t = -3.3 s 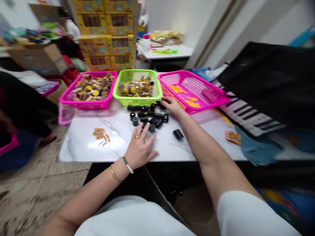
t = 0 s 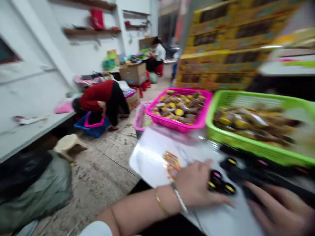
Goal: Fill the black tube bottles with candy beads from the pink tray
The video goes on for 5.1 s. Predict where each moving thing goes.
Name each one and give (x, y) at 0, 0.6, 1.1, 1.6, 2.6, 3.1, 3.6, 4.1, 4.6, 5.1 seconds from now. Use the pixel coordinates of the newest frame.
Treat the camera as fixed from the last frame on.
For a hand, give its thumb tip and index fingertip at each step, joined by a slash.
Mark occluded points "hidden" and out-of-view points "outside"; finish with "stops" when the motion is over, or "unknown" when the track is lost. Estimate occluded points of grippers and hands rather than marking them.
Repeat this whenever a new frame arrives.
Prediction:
black tube bottle with yellow dot: hidden hidden hidden hidden hidden hidden outside (216, 196) (221, 199) (221, 199)
black tube bottle with yellow dot: hidden hidden hidden hidden outside outside (295, 231) (242, 209) (238, 209) (238, 209)
black tube bottle with yellow dot: hidden hidden hidden hidden hidden hidden hidden (306, 211) (298, 224) (261, 209)
left hand: (242, 211)/(215, 164) (226, 203)/(210, 159) outside/(245, 194) (231, 204)/(211, 155) outside outside outside (213, 203)/(206, 188) (218, 210)/(207, 196) (219, 212)/(210, 196)
right hand: (229, 182)/(220, 166) (246, 205)/(231, 175) unknown

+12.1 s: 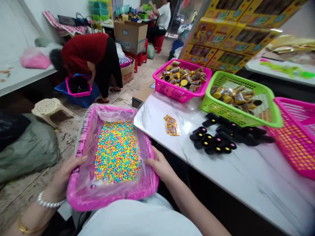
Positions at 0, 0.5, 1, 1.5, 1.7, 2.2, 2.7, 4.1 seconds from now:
pink tray of candy beads: (115, 155) (129, 153) (128, 150) (131, 152) (131, 149) (128, 149) (131, 148) (128, 152)
black tube bottle with yellow dot: (196, 136) (196, 136) (196, 136) (178, 137) (143, 150) (142, 149) (149, 145) (181, 112)
left hand: (89, 160)/(86, 156) (107, 144)/(105, 142) (107, 135)/(108, 133) (112, 134)/(113, 133) (114, 134)/(116, 130) (114, 139)/(113, 132) (115, 136)/(116, 131) (114, 137)/(116, 134)
right hand: (147, 160)/(142, 149) (165, 162)/(161, 155) (201, 135)/(214, 131) (179, 141)/(184, 136) (145, 155)/(144, 145) (140, 153)/(135, 146) (148, 154)/(147, 142) (201, 131)/(206, 130)

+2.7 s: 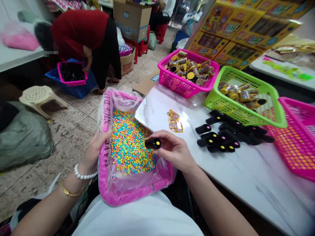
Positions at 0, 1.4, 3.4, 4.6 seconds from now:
black tube bottle with yellow dot: (153, 143) (187, 109) stops
black tube bottle with pink dot: (203, 128) (202, 127) (200, 118) (194, 113)
black tube bottle with yellow dot: (206, 142) (206, 142) (206, 142) (146, 149)
right hand: (152, 153)/(151, 140) (207, 130)/(212, 128) (195, 123)/(199, 118) (147, 153)/(141, 146)

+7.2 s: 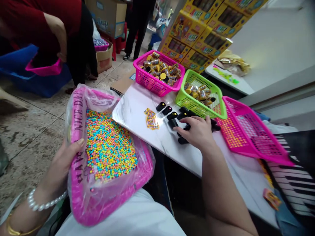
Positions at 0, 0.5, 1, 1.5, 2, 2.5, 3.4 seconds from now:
pink tray of candy beads: (110, 153) (108, 149) (108, 149) (106, 147) (108, 153) (107, 153) (107, 149)
black tube bottle with yellow dot: (174, 124) (168, 127) (132, 157) (131, 156) (162, 136) (174, 123) (174, 123)
left hand: (88, 140)/(87, 135) (86, 138)/(87, 130) (89, 143)/(88, 132) (88, 142)/(87, 132) (90, 141)/(87, 133) (91, 146)/(86, 136) (85, 141)/(87, 133)
right hand: (174, 126)/(178, 123) (168, 129)/(169, 124) (131, 159)/(131, 160) (133, 161)/(129, 154) (163, 140)/(162, 133) (177, 126)/(183, 121) (132, 153)/(131, 154)

